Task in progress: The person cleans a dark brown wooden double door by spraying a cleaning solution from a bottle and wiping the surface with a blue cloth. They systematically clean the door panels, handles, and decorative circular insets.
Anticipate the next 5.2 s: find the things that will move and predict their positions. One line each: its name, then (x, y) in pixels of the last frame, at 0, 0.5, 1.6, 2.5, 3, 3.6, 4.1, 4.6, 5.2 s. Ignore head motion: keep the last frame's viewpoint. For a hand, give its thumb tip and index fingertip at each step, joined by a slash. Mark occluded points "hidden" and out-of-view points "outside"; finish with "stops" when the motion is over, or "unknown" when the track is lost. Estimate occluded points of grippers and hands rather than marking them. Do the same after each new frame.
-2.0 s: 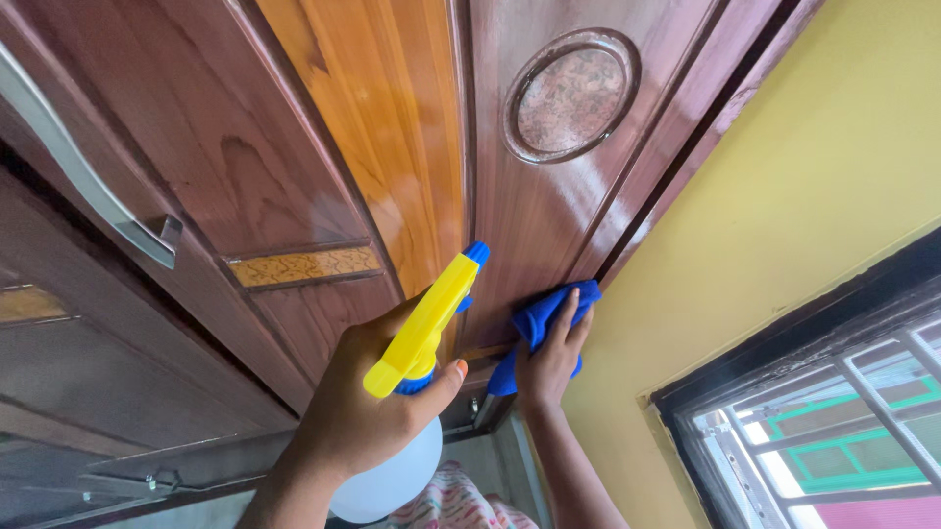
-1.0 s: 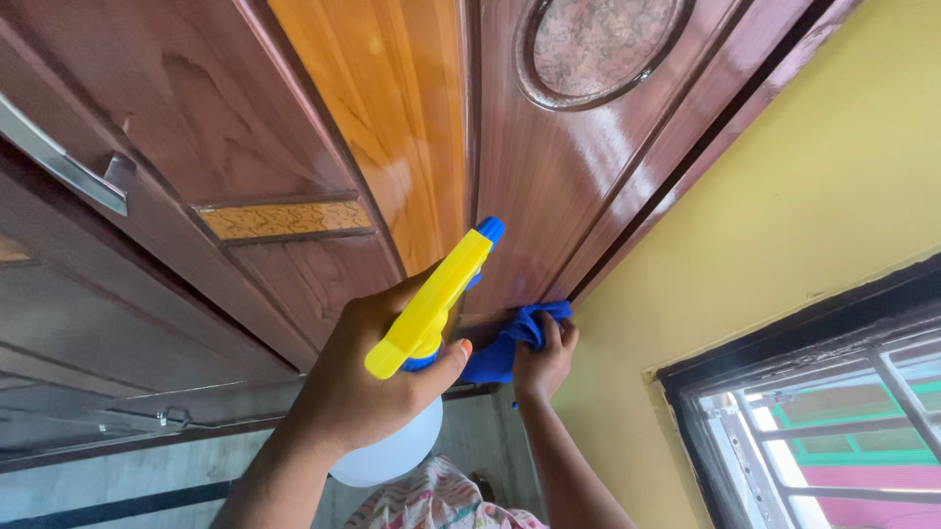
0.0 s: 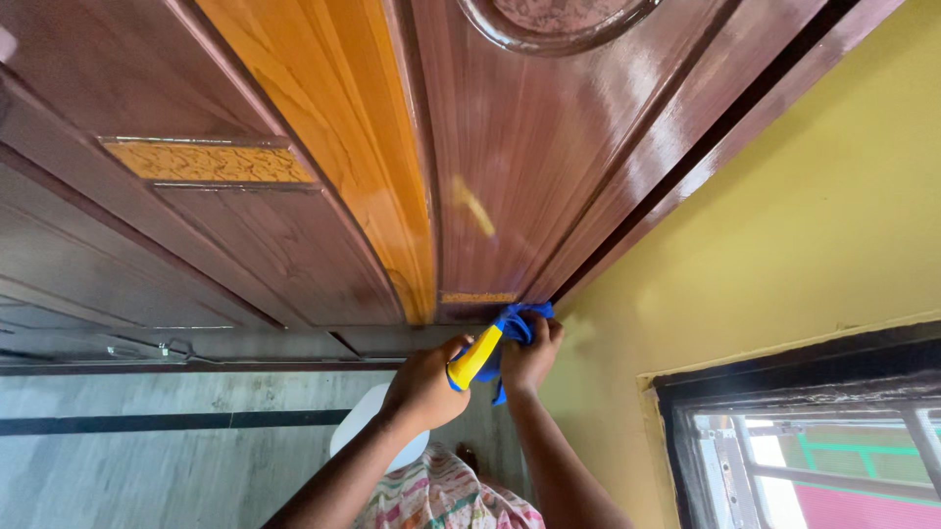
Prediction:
translucent spray bottle with yellow and blue nozzle: (454, 379) (434, 395) (425, 406) (395, 422) (389, 422) (386, 434) (362, 434) (341, 431) (292, 443)
blue cloth: (512, 329) (496, 323) (487, 336) (471, 366) (468, 359) (440, 359) (453, 355) (450, 347) (421, 343)
left hand: (463, 379)/(473, 346) (445, 393)/(451, 351) (439, 401)/(432, 352) (410, 412)/(390, 361) (402, 412)/(384, 363) (401, 422)/(382, 370) (376, 421)/(357, 372) (354, 417)/(330, 367) (311, 419)/(267, 372)
right hand: (517, 336)/(524, 317) (517, 318)/(534, 304) (509, 317)/(526, 302) (491, 333)/(497, 323) (490, 328)/(498, 318) (452, 327)/(458, 315) (481, 320)/(490, 312) (476, 315)/(490, 307) (439, 320)/(461, 314)

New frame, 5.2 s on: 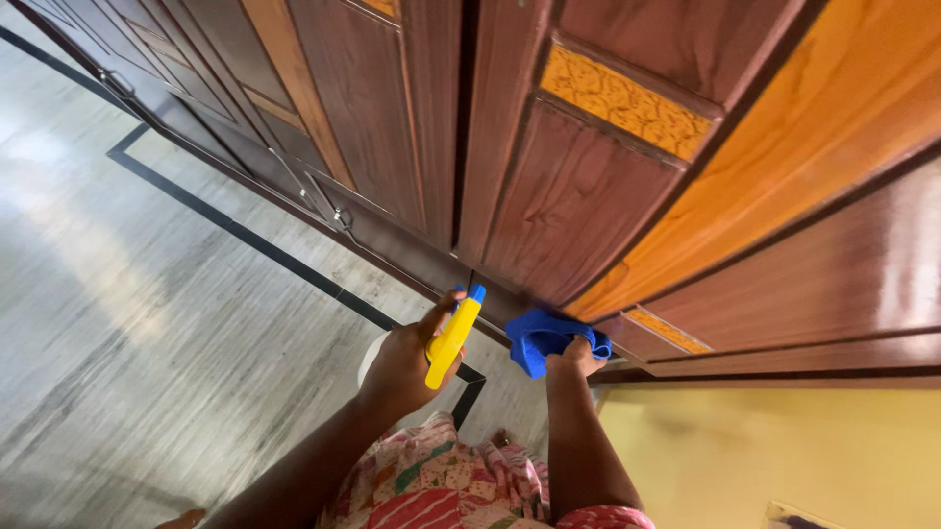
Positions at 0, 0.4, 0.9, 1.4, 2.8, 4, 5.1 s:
translucent spray bottle with yellow and blue nozzle: (437, 364) (412, 358) (424, 342) (437, 305) (500, 91) (455, 75) (434, 72)
blue cloth: (545, 338) (523, 321) (517, 288) (507, 261) hidden (532, 156) (503, 139)
left hand: (461, 353)/(456, 286) (438, 348)/(431, 283) (445, 332)/(438, 270) (456, 300)/(445, 245) (506, 105)/(523, 45) (471, 76)/(492, 12) (456, 65)/(460, 5)
right hand: (579, 330)/(601, 338) (548, 309)/(570, 320) (544, 274)/(558, 270) (529, 241)/(542, 237) (505, 142)/(515, 136) (521, 140)/(540, 141) (525, 113)/(541, 110)

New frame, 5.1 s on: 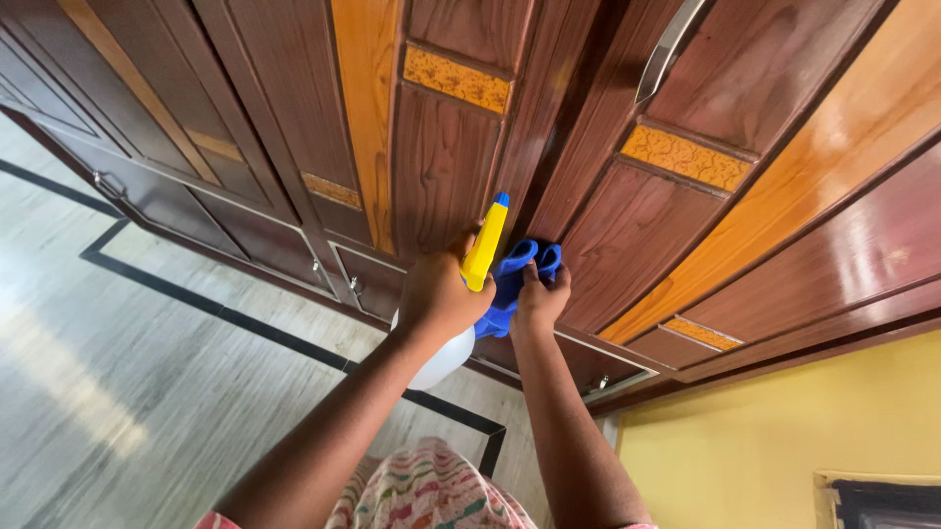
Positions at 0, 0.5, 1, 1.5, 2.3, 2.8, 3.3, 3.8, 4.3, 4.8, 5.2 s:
translucent spray bottle with yellow and blue nozzle: (470, 282) (437, 262) (432, 249) (431, 248) (427, 246) (427, 250) (417, 262) (426, 225) (370, 247) (357, 175) (363, 132)
blue cloth: (513, 284) (491, 284) (497, 257) (520, 216) (524, 213) (556, 185) (583, 225) (595, 179) (716, 85) (763, 42) outside
left hand: (490, 274)/(484, 224) (458, 255)/(459, 202) (454, 250)/(458, 203) (454, 244)/(459, 183) (449, 240)/(453, 178) (448, 243)/(451, 183) (437, 255)/(442, 195) (451, 220)/(468, 156) (464, 163)/(474, 124) (496, 45)/(499, 12) outside
right hand: (530, 260)/(542, 253) (513, 244)/(532, 252) (530, 213)/(548, 225) (566, 147)/(584, 159) (552, 159)/(587, 166) (603, 134)/(619, 137) (605, 129)/(619, 118) (651, 63)/(669, 47) (602, 5)/outside outside outside

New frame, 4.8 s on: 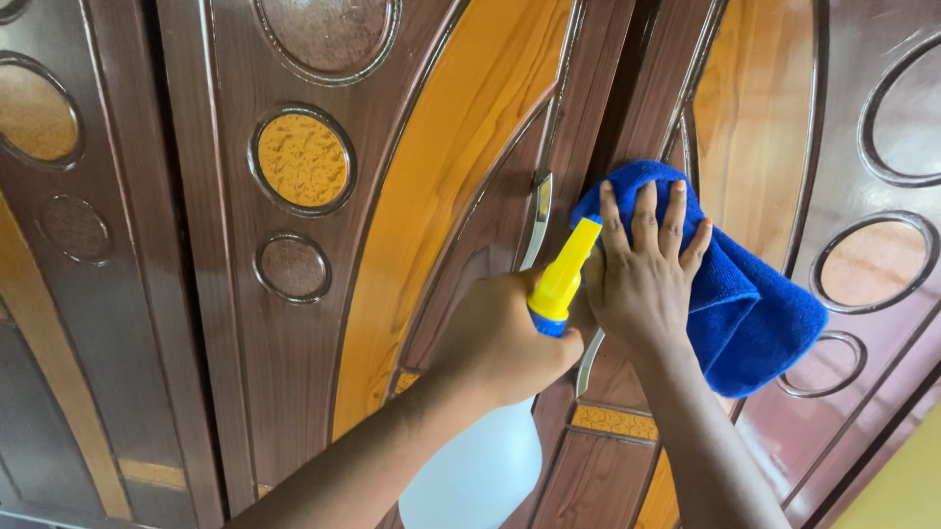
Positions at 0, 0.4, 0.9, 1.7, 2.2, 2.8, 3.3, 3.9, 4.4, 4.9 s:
translucent spray bottle with yellow and blue nozzle: (485, 438) (487, 403) (489, 359) (493, 312) (479, 271) (501, 150) (547, 76) outside outside outside
blue cloth: (713, 291) (724, 256) (735, 215) (712, 270) (724, 201) (804, 23) outside outside outside outside
left hand: (574, 331)/(563, 308) (574, 307)/(560, 293) (579, 267)/(565, 262) (583, 219)/(574, 226) (577, 172)/(567, 173) (610, 42)/(595, 47) outside outside outside outside
right hand: (590, 251)/(605, 187) (610, 204)/(616, 141) (619, 147)/(619, 94) (586, 233)/(604, 166) (588, 149)/(622, 83) outside outside outside outside outside

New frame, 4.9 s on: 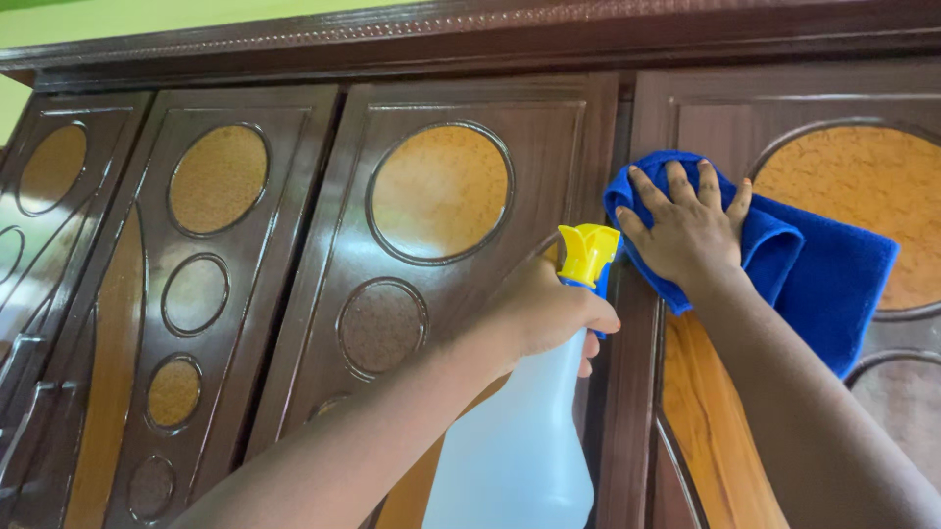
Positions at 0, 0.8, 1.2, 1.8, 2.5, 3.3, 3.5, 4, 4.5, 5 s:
translucent spray bottle with yellow and blue nozzle: (525, 404) (565, 325) (566, 328) (585, 347) (622, 357) (630, 348) (620, 328) (583, 312) (559, 307) (560, 312)
blue cloth: (759, 256) (792, 140) (821, 147) (913, 182) (940, 290) (921, 367) (912, 331) outside outside outside
left hand: (610, 321)/(597, 314) (652, 250)/(638, 259) (648, 255)/(635, 262) (674, 266)/(659, 270) (714, 252)/(706, 253) (712, 218)/(706, 221) (703, 202)/(697, 202) (669, 191)/(656, 197) (644, 187)/(628, 192) (647, 194)/(634, 202)
right hand: (619, 215)/(636, 168) (657, 107)/(677, 67) (692, 106)/(718, 63) (776, 118)/(816, 72) (867, 187)/(902, 153) (716, 318)/(738, 241) (708, 281)/(729, 216) (772, 166)/(822, 109) (766, 123)/(811, 78) (813, 126)/(868, 83)

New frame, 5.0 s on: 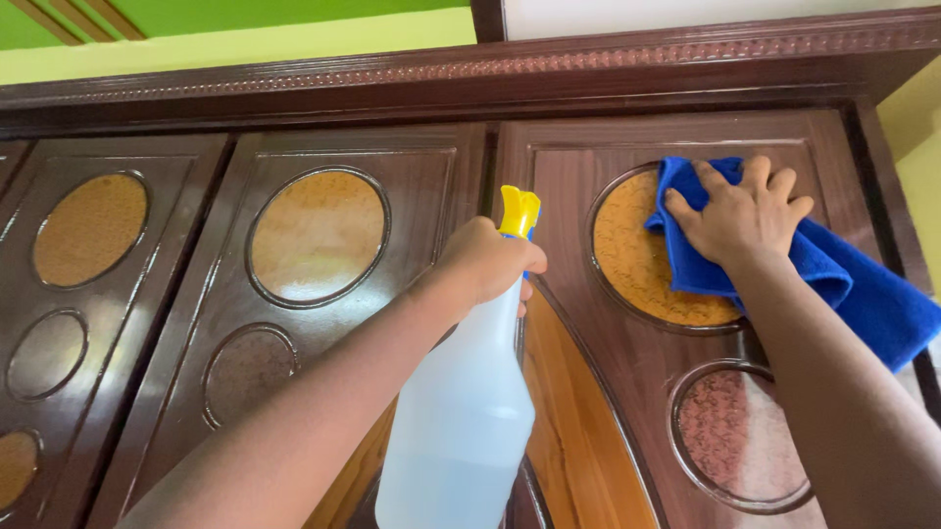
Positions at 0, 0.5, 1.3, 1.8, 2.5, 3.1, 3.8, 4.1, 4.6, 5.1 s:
translucent spray bottle with yellow and blue nozzle: (468, 378) (481, 385) (480, 426) (479, 440) (478, 443) (472, 444) (462, 420) (473, 408) (477, 401) (470, 401)
blue cloth: (797, 262) (829, 300) (898, 417) (892, 465) (754, 455) (689, 337) (689, 251) (676, 239) (646, 210) (716, 211)
left hand: (539, 261)/(530, 267) (549, 274)/(537, 280) (550, 302)/(533, 309) (547, 316)/(533, 320) (552, 321)/(541, 330) (539, 330)/(528, 338) (533, 316)/(519, 326) (542, 310)/(528, 319) (544, 298)/(530, 311) (538, 303)/(527, 311)
right hand: (669, 200)/(702, 168) (706, 218)/(746, 196) (750, 312)/(790, 287) (735, 359)/(770, 328) (614, 369)/(629, 328) (561, 306)/(568, 235) (562, 209)/(602, 161) (549, 233)/(556, 190) (524, 202)/(531, 161) (590, 175)/(616, 135)

